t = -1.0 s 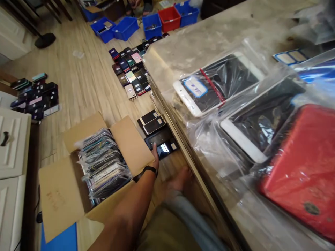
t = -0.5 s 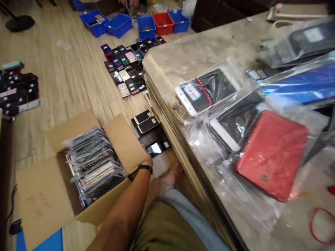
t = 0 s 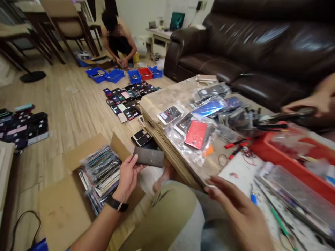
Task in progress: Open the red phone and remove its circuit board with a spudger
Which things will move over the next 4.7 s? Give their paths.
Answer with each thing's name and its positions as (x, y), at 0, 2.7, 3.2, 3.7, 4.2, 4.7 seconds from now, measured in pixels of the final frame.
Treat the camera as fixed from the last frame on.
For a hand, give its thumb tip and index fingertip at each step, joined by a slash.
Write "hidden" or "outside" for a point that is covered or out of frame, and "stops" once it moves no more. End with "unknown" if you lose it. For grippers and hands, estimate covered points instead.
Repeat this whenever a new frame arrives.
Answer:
dark gray phone: (149, 157) (149, 147) stops
rubber-banded bundle of blue phones: hidden hidden hidden (154, 173) (189, 239) outside

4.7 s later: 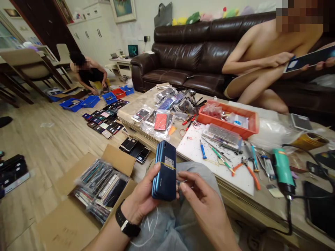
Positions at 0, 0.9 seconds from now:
rubber-banded bundle of blue phones: (165, 171) (174, 171)
left hand: (162, 162)/(171, 171) (176, 172)/(179, 167)
right hand: (181, 182)/(176, 175) (181, 189)/(181, 172)

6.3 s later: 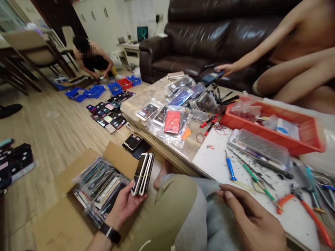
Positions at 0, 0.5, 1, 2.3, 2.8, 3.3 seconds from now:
rubber-banded bundle of white and gold-edged phones: (143, 174) (174, 206) hidden hidden hidden hidden

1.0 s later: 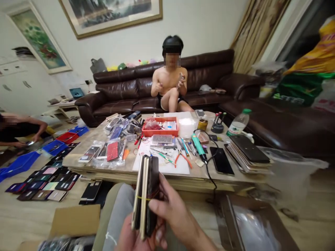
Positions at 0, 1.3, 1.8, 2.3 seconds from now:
rubber-banded bundle of white and gold-edged phones: (146, 195) (252, 139) (247, 144) (245, 143)
right hand: (148, 200)/(148, 171) (247, 136)/(252, 132) (245, 141)/(251, 135) (242, 140)/(248, 135)

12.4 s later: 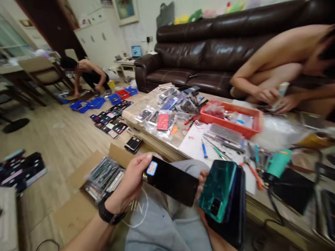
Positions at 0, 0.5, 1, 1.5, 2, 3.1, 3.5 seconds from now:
gray-backed phone with blue-edged sticker: (172, 181) (146, 210) (142, 211) (143, 211) (144, 211) (126, 189) (124, 190)
stack of green and dark phones: (224, 199) (219, 192) (217, 191) (216, 192) (215, 192) stops
left hand: (154, 155)/(157, 164) (157, 167)/(144, 177) (156, 166)/(141, 178) (157, 166)/(141, 177) (157, 166)/(142, 177) (134, 147)/(143, 156) (137, 148)/(144, 157)
right hand: (216, 181)/(210, 172) (209, 179)/(204, 173) (208, 178)/(204, 172) (208, 177)/(202, 173) (208, 177)/(201, 172) (205, 175)/(200, 172) (205, 177)/(200, 173)

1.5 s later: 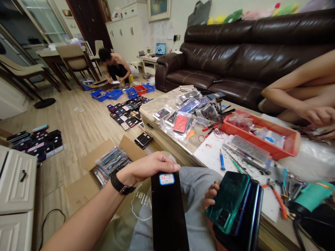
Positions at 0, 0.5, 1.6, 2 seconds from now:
gray-backed phone with blue-edged sticker: (169, 209) (169, 209) (145, 182) (144, 183)
left hand: (188, 168)/(165, 175) (187, 168)/(165, 175) (156, 143)/(165, 154) (159, 144)/(167, 155)

